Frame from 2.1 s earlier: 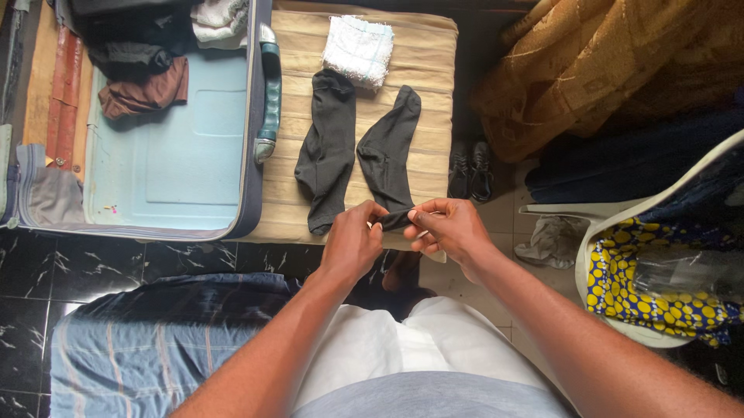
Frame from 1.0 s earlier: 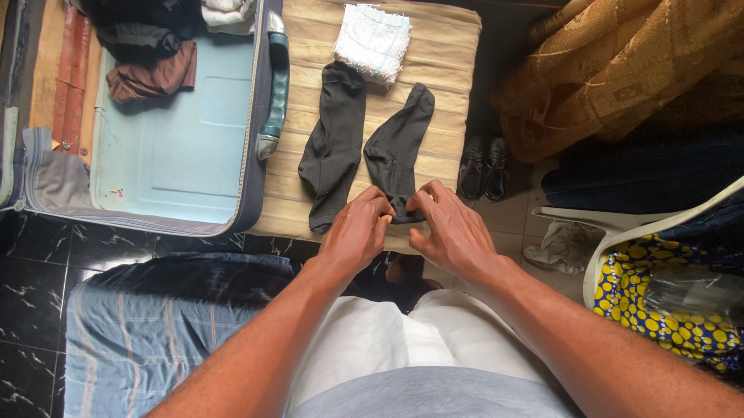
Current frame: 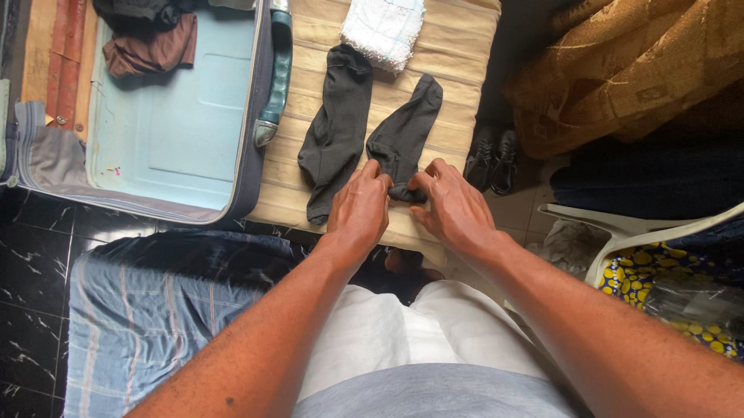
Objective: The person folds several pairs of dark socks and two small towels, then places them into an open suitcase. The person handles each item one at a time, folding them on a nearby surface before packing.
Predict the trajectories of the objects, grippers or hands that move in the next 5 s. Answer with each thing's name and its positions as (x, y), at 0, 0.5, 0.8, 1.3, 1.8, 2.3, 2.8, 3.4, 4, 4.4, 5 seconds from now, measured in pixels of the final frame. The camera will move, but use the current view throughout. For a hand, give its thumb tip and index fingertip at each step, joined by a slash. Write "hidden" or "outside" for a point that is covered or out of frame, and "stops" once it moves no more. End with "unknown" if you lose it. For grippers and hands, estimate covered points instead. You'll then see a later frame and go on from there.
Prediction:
dark grey sock: (402, 139) (409, 153) (407, 162) (405, 161) (408, 157) (403, 150) (402, 151) (407, 161) (408, 156) (410, 157) (414, 167)
left hand: (388, 196)/(389, 187) (389, 216)/(398, 192) (393, 207)/(394, 204) (390, 206)/(387, 208) (383, 215)/(392, 195) (383, 205)/(392, 197) (384, 201)/(387, 195) (391, 212)/(391, 196) (389, 190)/(385, 178) (388, 199)/(392, 184) (401, 204)/(398, 189)
right hand: (413, 212)/(413, 188) (423, 207)/(423, 203) (425, 211)/(430, 201) (427, 205)/(428, 199) (414, 207)/(418, 197) (412, 201)/(417, 197) (409, 224)/(413, 195) (414, 205)/(417, 199) (405, 213)/(406, 190) (411, 199)/(414, 192) (417, 199)/(422, 193)

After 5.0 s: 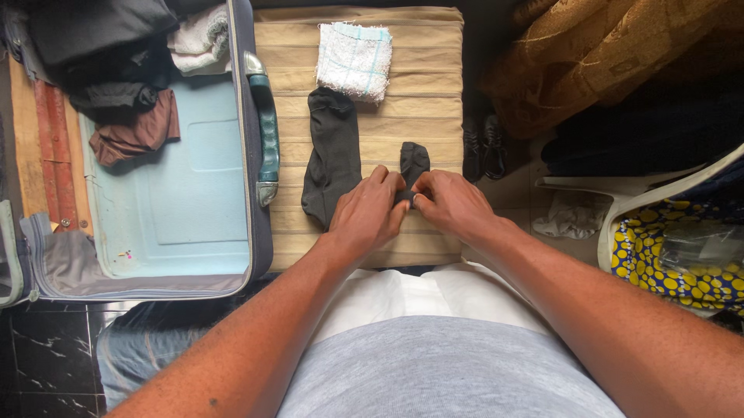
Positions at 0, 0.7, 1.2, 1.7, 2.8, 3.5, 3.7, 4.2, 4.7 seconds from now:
dark grey sock: (413, 168) (411, 169) (413, 183) (418, 188) (421, 191) (429, 182) (430, 150) (410, 126) (325, 84)
left hand: (402, 207)/(398, 191) (392, 209)/(398, 184) (396, 194)/(399, 186) (403, 199)/(406, 174) (402, 206)/(410, 184) (422, 186)/(418, 178) (416, 166)/(394, 146) (416, 133)/(420, 144) (346, 95)/(357, 92)
right hand: (418, 201)/(423, 195) (415, 197)/(419, 184) (418, 204)/(426, 184) (427, 199)/(431, 189) (432, 196)/(433, 187) (432, 196)/(437, 185) (439, 168)/(450, 165) (412, 152)/(434, 135) (353, 103)/(357, 85)

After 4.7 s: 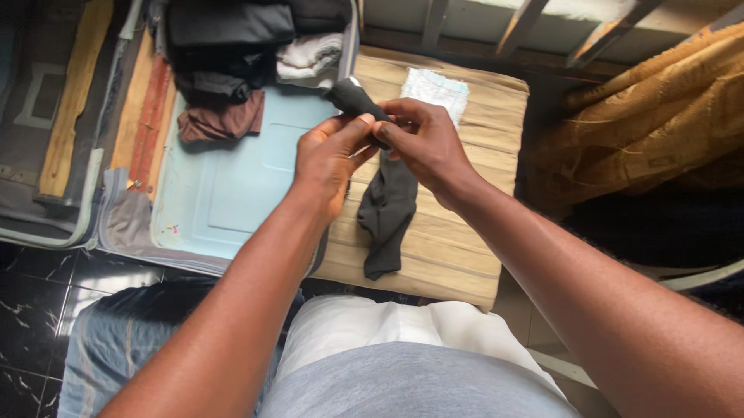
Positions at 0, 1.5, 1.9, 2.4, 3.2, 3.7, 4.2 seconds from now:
dark grey sock: (358, 107) (240, 105) (388, 101) stops
dark grey sock: (389, 207) (389, 207) (389, 207) (389, 207) (414, 188) (432, 196) (425, 192)
left hand: (366, 117)/(373, 115) (264, 107)/(276, 120) (352, 69)/(368, 87) (407, 172)/(393, 157) (412, 231)/(395, 232) (436, 247)/(432, 259) (431, 246)/(411, 237)
right hand: (374, 125)/(374, 110) (346, 137)/(339, 130) (412, 126)/(404, 116) (459, 170)/(457, 155) (449, 240)/(444, 237) (453, 249)/(454, 251) (455, 241)/(452, 242)

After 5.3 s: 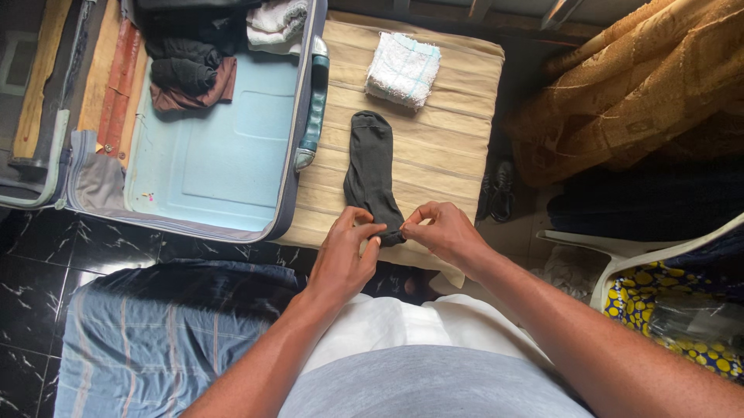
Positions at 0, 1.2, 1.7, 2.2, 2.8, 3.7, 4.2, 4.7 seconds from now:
dark grey sock: (371, 176) (376, 177) (377, 166) (377, 162) (375, 162) (382, 178) (389, 186) (393, 188)
left hand: (379, 238)/(384, 224) (378, 241)/(372, 244) (387, 252)/(378, 224) (379, 217)/(378, 214) (373, 214)/(373, 211) (381, 217)/(380, 210) (379, 217)/(381, 206) (380, 227)/(386, 202)
right hand: (406, 231)/(411, 237) (400, 218)/(406, 218) (407, 226)/(390, 219) (407, 222)/(395, 212) (388, 233)/(398, 209) (400, 230)/(400, 206) (395, 225)/(405, 202) (405, 212)/(407, 205)

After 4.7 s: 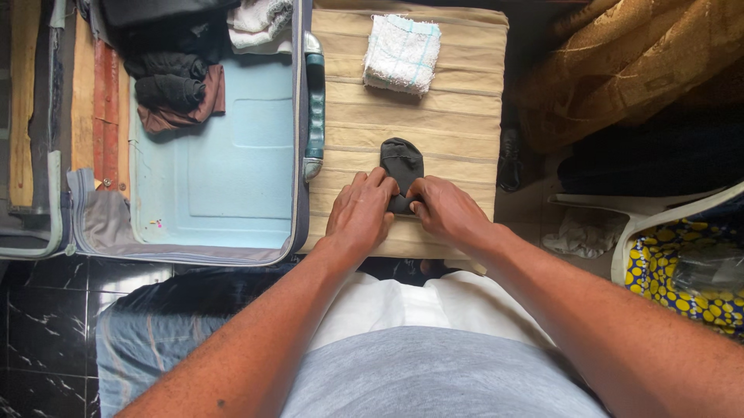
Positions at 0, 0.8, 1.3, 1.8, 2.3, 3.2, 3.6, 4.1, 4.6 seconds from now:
dark grey sock: (401, 172) (403, 179) (406, 172) (407, 175) (397, 159) (305, 92) (289, 102) (293, 88) (288, 94)
left hand: (388, 219)/(393, 195) (388, 197)/(394, 185) (385, 186)/(401, 172) (393, 174)/(395, 163) (401, 153)/(395, 172) (293, 87)/(300, 96) (279, 97)/(287, 103) (280, 80)/(281, 104) (289, 89)/(303, 112)
right hand: (412, 205)/(414, 198) (408, 204)/(419, 183) (414, 185)/(418, 177) (406, 191)/(415, 175) (400, 171)/(412, 171) (362, 141)/(361, 112) (322, 150)/(320, 135) (309, 179)/(307, 170) (343, 161)/(340, 157)

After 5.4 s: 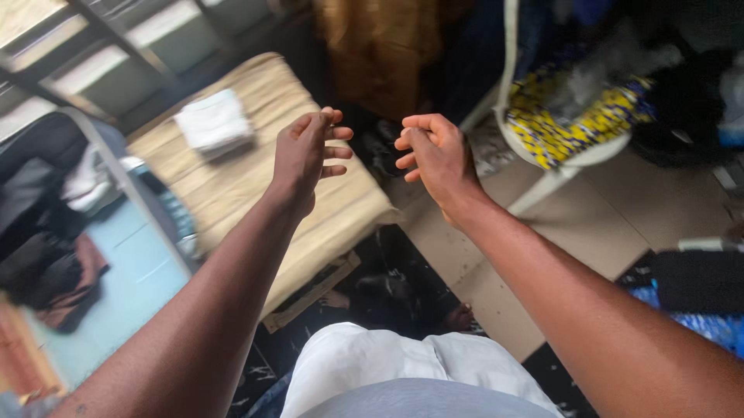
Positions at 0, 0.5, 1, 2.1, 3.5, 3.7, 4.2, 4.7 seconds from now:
left hand: (328, 110)/(339, 118) (571, 166)/(560, 167) (649, 190)/(629, 194) outside (729, 404)/(700, 390) (734, 405)/(706, 391) outside/(741, 413) outside
right hand: (410, 132)/(406, 124) (679, 234)/(657, 225) outside/(723, 263) outside outside outside outside outside

